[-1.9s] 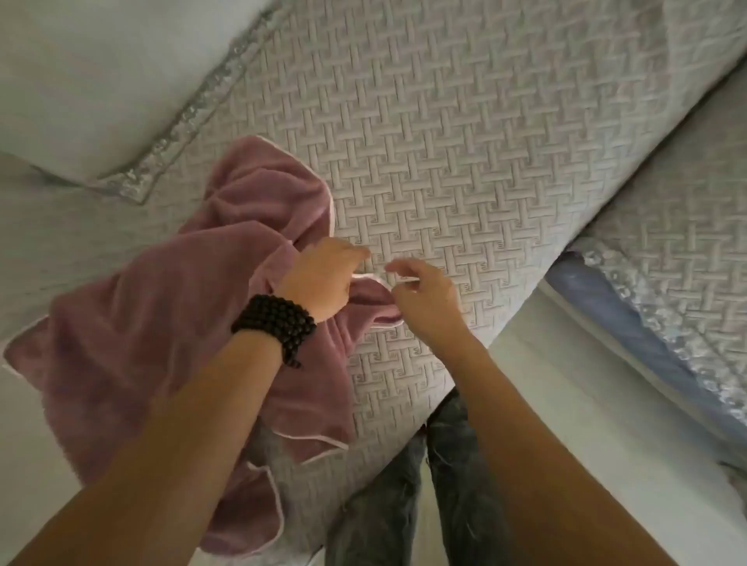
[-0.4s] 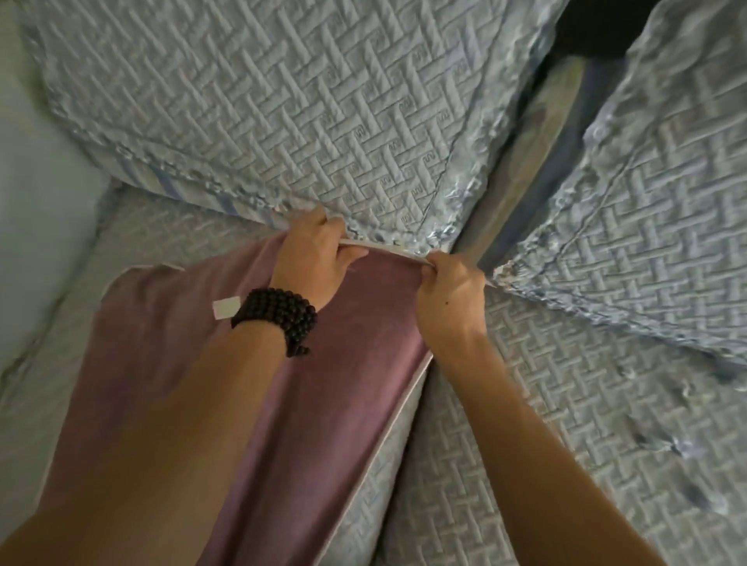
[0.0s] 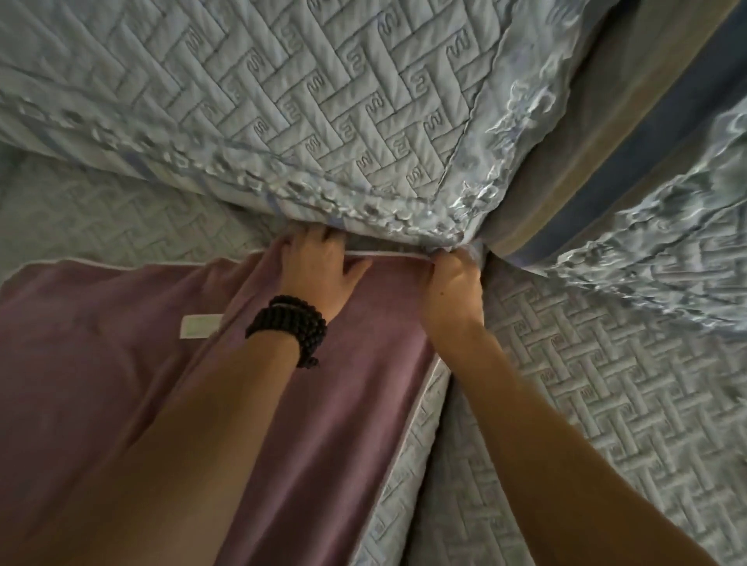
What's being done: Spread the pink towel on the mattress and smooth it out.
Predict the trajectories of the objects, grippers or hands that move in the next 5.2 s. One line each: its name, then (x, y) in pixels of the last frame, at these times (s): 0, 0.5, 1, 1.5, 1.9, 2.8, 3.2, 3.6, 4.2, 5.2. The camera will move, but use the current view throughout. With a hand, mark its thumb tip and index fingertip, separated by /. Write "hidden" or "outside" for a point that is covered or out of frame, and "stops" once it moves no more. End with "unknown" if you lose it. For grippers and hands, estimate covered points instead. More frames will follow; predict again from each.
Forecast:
pink towel: (233, 408) (167, 466) (187, 438) (151, 412) (128, 336) (124, 339) (65, 413) (58, 442) outside outside
left hand: (368, 260)/(338, 247) (175, 270)/(186, 261) (33, 296)/(23, 264) (21, 292)/(20, 296) outside (7, 242)/outside outside outside outside outside
right hand: (435, 270)/(432, 266) (264, 302)/(283, 267) (92, 288)/(92, 261) (83, 284)/(99, 281) (54, 220)/(38, 181) (56, 227)/(54, 177) outside outside outside outside

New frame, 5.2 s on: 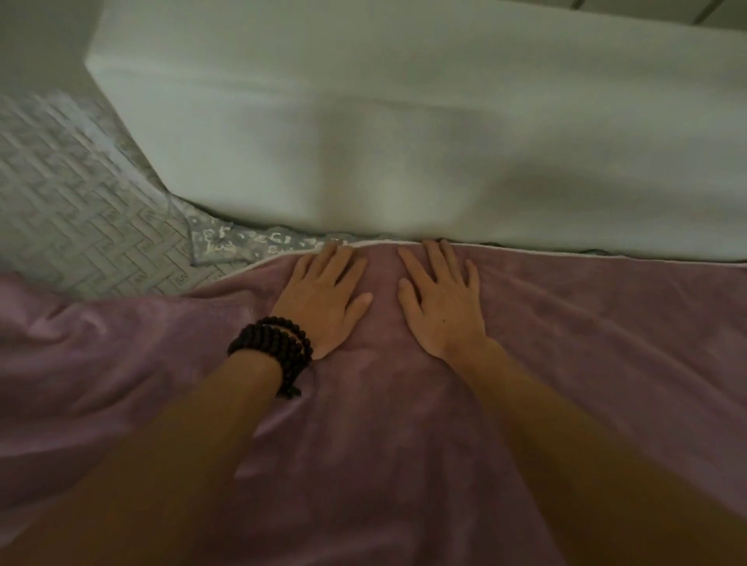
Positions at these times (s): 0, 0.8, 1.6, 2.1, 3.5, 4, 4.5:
pink towel: (379, 426) (151, 489) (128, 429) (102, 431) (33, 430) (26, 492) outside
left hand: (367, 294)/(360, 258) (98, 350)/(95, 329) (20, 189)/(23, 204) outside outside outside outside
right hand: (405, 282)/(405, 251) (178, 322)/(172, 301) (131, 217)/(143, 205) (78, 259)/(85, 225) outside outside outside

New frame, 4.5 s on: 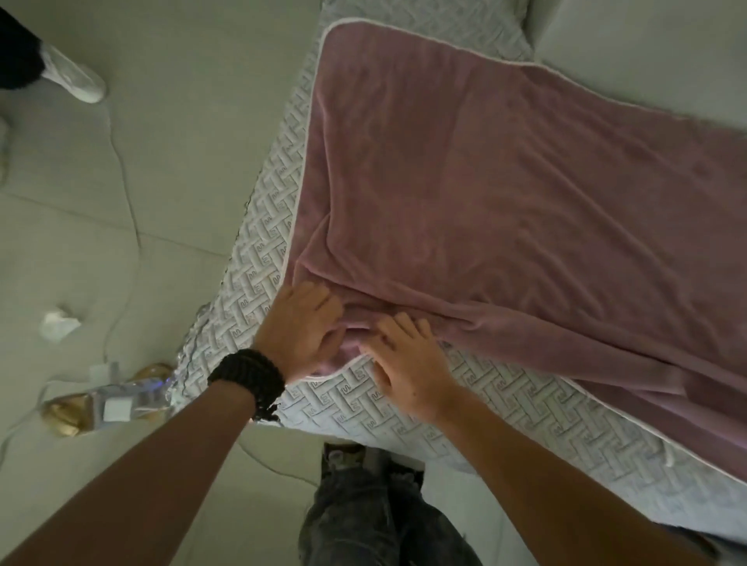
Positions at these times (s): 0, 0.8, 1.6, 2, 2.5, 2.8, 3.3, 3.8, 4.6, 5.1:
pink towel: (537, 222) (526, 258) (590, 264) (587, 262) (580, 283) (605, 295) (663, 308) (685, 322) outside outside
left hand: (346, 321)/(335, 324) (240, 411)/(266, 400) (474, 420)/(489, 389) (450, 388)/(462, 373) (441, 481)/(460, 486) (537, 494)/(520, 477) (680, 475)/(681, 464) (660, 533)/(665, 527) outside outside
right hand: (380, 367)/(367, 348) (334, 443)/(314, 421) (567, 439)/(565, 395) (559, 420)/(555, 396) (574, 497)/(559, 470) (652, 560)/(630, 518) outside outside outside outside

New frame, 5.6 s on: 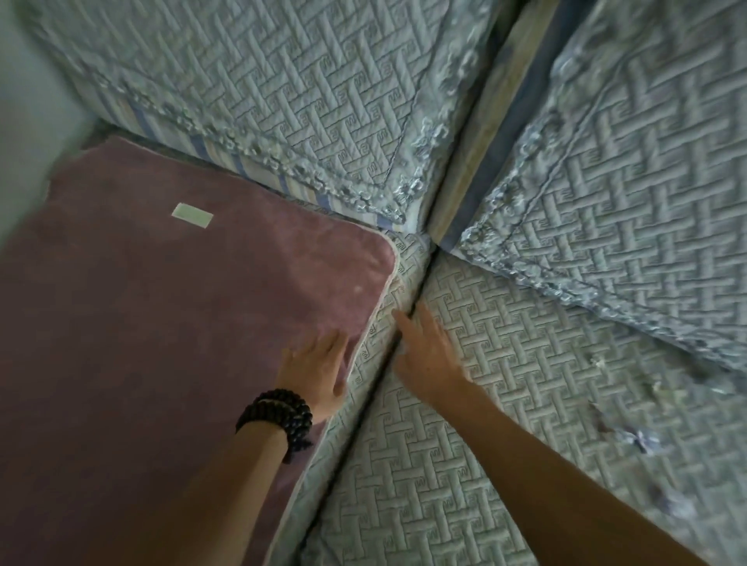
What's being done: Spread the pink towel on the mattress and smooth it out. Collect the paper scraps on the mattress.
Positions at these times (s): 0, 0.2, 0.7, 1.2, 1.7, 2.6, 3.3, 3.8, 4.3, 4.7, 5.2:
white crumpled paper scraps: (673, 503) (673, 503) (673, 503) (677, 478) hidden hidden hidden hidden hidden hidden hidden
left hand: (347, 378)/(347, 332) (421, 392)/(431, 342) (603, 483)/(638, 438) (651, 453)/(620, 435) (603, 378)/(584, 376) outside outside outside outside outside outside
right hand: (407, 353)/(397, 306) (471, 408)/(472, 360) outside/(690, 532) (673, 480)/(662, 463) (653, 384)/(660, 378) outside outside outside outside outside outside

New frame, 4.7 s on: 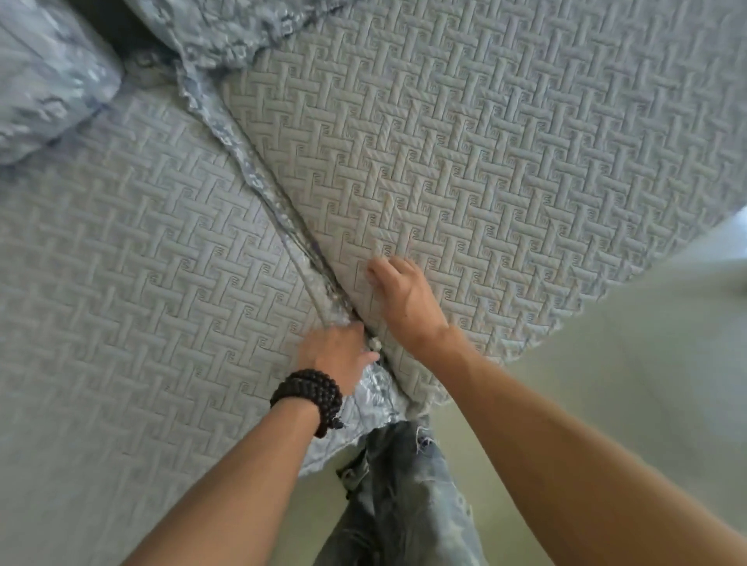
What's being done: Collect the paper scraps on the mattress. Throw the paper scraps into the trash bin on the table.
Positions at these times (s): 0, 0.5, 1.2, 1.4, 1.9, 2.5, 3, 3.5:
left hand: (379, 348)/(357, 335) (360, 273)/(349, 298) (421, 8)/outside (421, 24)/outside outside unknown
right hand: (375, 274)/(376, 278) (400, 254)/(407, 273) outside outside outside unknown

